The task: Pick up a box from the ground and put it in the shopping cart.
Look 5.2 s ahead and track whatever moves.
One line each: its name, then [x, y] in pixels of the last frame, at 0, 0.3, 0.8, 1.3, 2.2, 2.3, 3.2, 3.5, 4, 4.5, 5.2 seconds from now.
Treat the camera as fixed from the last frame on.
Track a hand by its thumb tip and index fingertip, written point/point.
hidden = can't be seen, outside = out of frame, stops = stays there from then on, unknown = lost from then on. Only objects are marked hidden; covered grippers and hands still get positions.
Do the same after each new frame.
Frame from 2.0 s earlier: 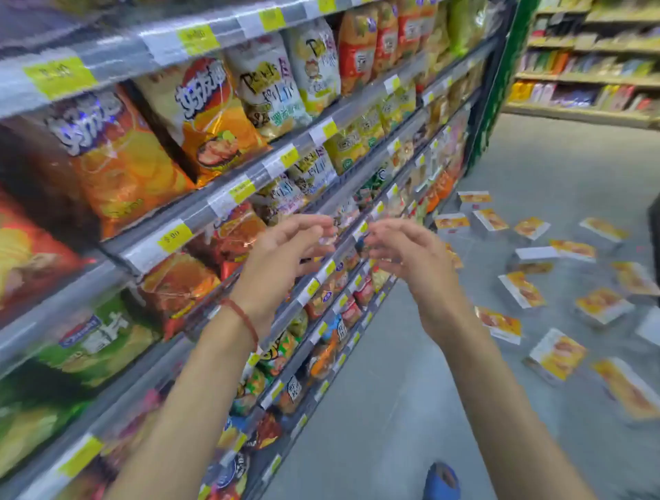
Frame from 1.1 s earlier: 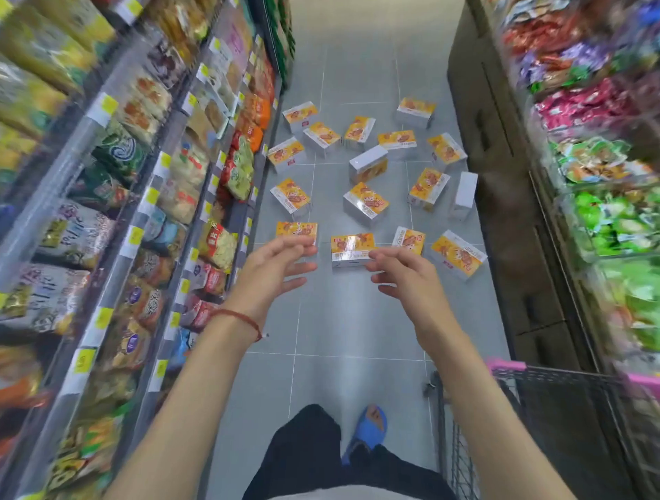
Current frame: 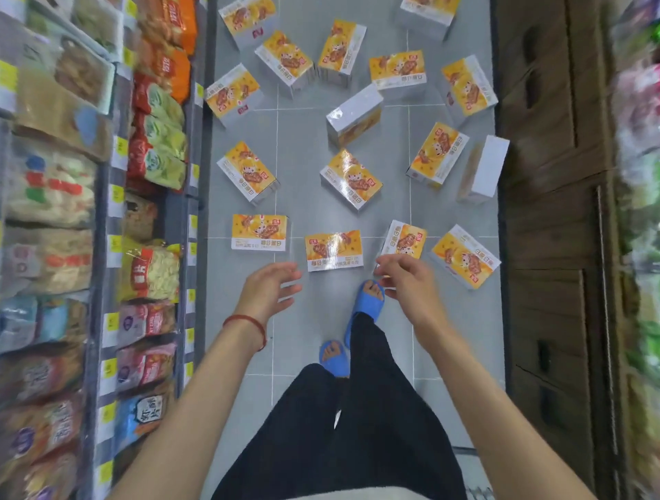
yellow and white snack box: [334, 250] [334, 250] [334, 250] [335, 252] [351, 259] [358, 259] [396, 310] [426, 392] outside outside outside
left hand: [293, 271]/[299, 265] [305, 236]/[307, 232] [300, 251]/[300, 254] [320, 226]/[306, 239] [335, 218]/[333, 224] [341, 216]/[335, 218] [404, 241]/[405, 224] [460, 349]/[468, 325] outside outside outside
right hand: [386, 263]/[376, 264] [368, 232]/[360, 233] [346, 240]/[346, 244] [350, 239]/[353, 242] [384, 235]/[393, 250] [398, 240]/[404, 255] [444, 353]/[470, 355] [470, 487]/outside outside outside outside

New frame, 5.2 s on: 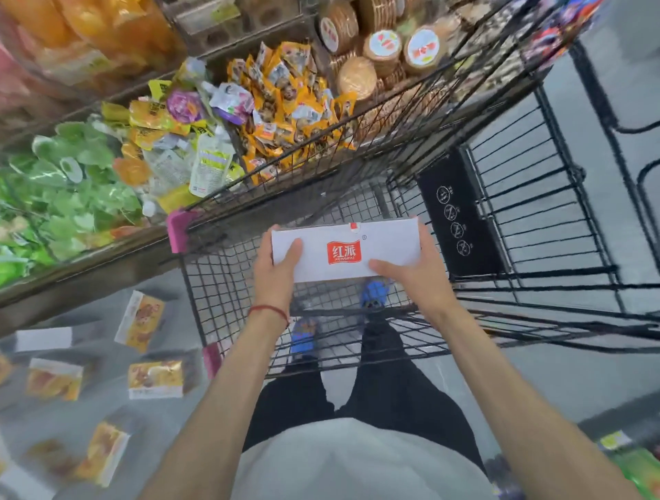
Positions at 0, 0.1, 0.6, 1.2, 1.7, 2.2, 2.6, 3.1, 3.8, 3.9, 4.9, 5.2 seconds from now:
yellow and white snack box: [345, 250] [355, 244] [359, 215] [358, 201] [356, 198] stops
left hand: [298, 241]/[284, 224] [312, 232]/[297, 220] [322, 205]/[321, 207] [323, 191]/[315, 198] [323, 190]/[313, 194] [310, 233]/[309, 223] [306, 317]/[307, 308] outside outside outside outside [37, 444]/[39, 438]
right hand: [375, 270]/[395, 231] [386, 257]/[404, 220] [382, 213]/[399, 186] [375, 194]/[388, 168] [376, 198]/[397, 174] [364, 233]/[363, 218] [352, 309]/[345, 295] outside outside outside outside [78, 414]/[76, 408]

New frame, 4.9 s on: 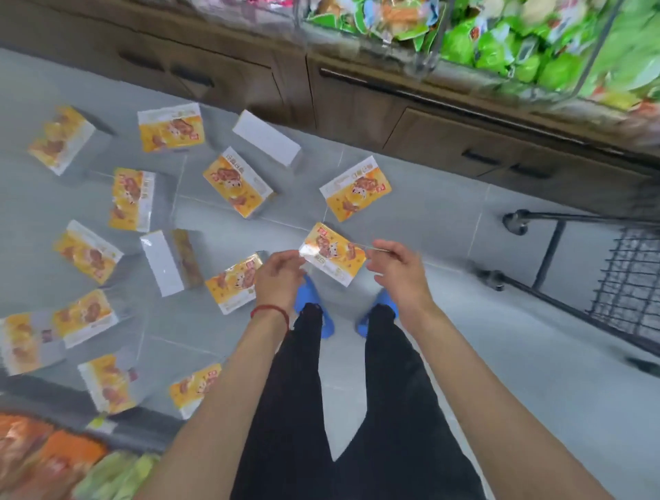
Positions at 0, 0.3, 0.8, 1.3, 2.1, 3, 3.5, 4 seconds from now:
yellow and white snack box: [333, 254] [333, 254] [335, 253] [332, 260] [360, 290] [503, 331] outside outside
left hand: [298, 263]/[302, 256] [306, 253]/[313, 250] [316, 230]/[308, 235] [323, 227]/[316, 234] [324, 240]/[312, 258] [506, 253]/[480, 218] outside outside
right hand: [370, 253]/[370, 245] [374, 256]/[372, 249] [364, 253]/[368, 258] [359, 247]/[361, 257] [405, 264]/[420, 267] [602, 372]/[618, 358] outside outside

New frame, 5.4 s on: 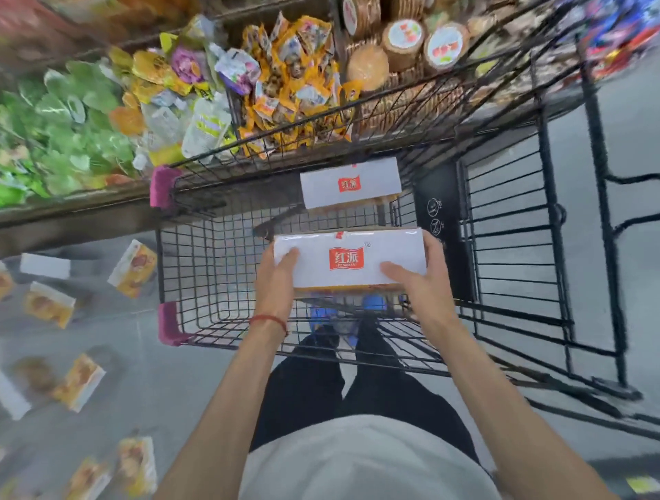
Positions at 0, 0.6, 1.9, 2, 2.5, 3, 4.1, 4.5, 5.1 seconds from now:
yellow and white snack box: [350, 260] [355, 240] [358, 227] [358, 227] [354, 216] stops
left hand: [295, 251]/[293, 243] [317, 232]/[306, 224] [323, 211]/[307, 204] [322, 211]/[308, 203] [309, 223]/[299, 208] [295, 304]/[290, 289] outside outside outside
right hand: [383, 269]/[412, 231] [390, 230]/[398, 212] [390, 219]/[399, 193] [390, 219]/[399, 193] [383, 226]/[389, 208] [357, 297]/[348, 282] outside outside outside

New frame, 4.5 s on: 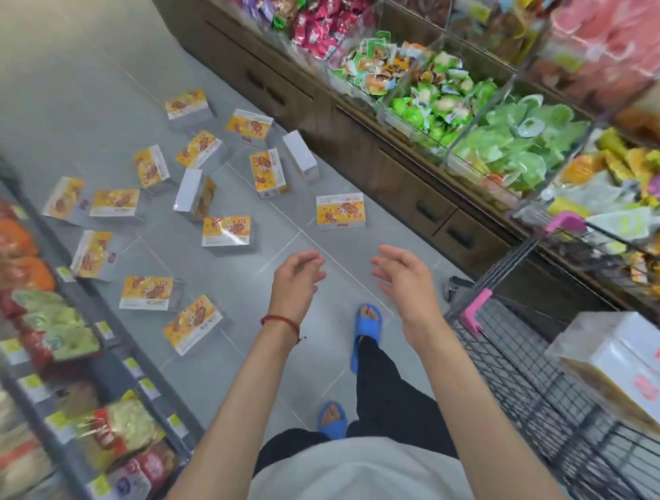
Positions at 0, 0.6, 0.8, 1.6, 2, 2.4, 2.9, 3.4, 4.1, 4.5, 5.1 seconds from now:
yellow and white snack box: [340, 210] [340, 210] [340, 210] [340, 210] [341, 209] [339, 207] [329, 195] [327, 159] [325, 120] [355, 151] [486, 309]
left hand: [320, 262]/[322, 255] [301, 153]/[305, 148] [294, 151]/[297, 146] [315, 202]/[314, 208] [329, 211]/[323, 220] [323, 209]/[323, 215] [308, 191]/[304, 199] [301, 147]/[302, 154] [306, 104]/[301, 95] [345, 122]/[349, 105] [488, 254]/[498, 215]
right hand: [382, 262]/[377, 250] [349, 154]/[347, 149] [335, 150]/[335, 148] [346, 204]/[350, 205] [350, 213]/[366, 213] [350, 211]/[361, 215] [343, 191]/[356, 198] [346, 155]/[358, 153] [349, 128]/[370, 129] [372, 174]/[409, 181] [503, 360]/[566, 397]

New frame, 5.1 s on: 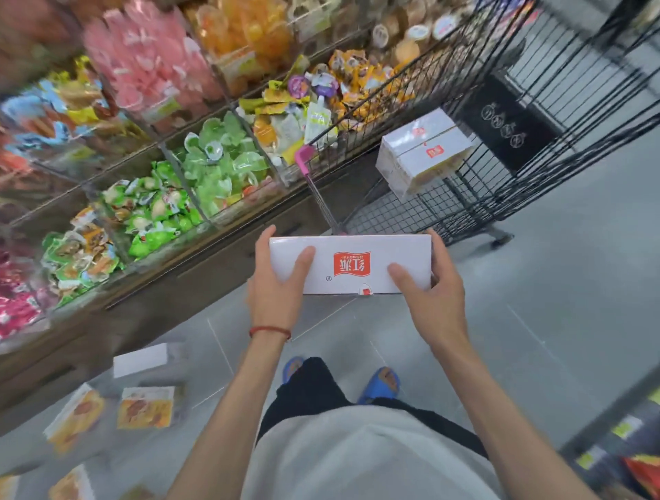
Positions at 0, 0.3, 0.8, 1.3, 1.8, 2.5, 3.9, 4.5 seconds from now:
yellow and white snack box: [351, 264] [418, 206] [465, 123] [491, 111] [478, 146] [451, 170] [457, 169] [457, 169]
left hand: [305, 248]/[273, 226] [380, 194]/[334, 165] [443, 120]/[389, 106] [472, 116]/[417, 120] [466, 157]/[424, 161] [442, 180]/[412, 180] [473, 161]/[454, 162] [502, 268]/[485, 267]
right hand: [395, 265]/[429, 229] [456, 213]/[497, 179] [488, 133]/[523, 104] [512, 117]/[519, 89] [496, 149]/[495, 126] [468, 173]/[465, 152] [506, 141]/[492, 142] [508, 220]/[489, 222]

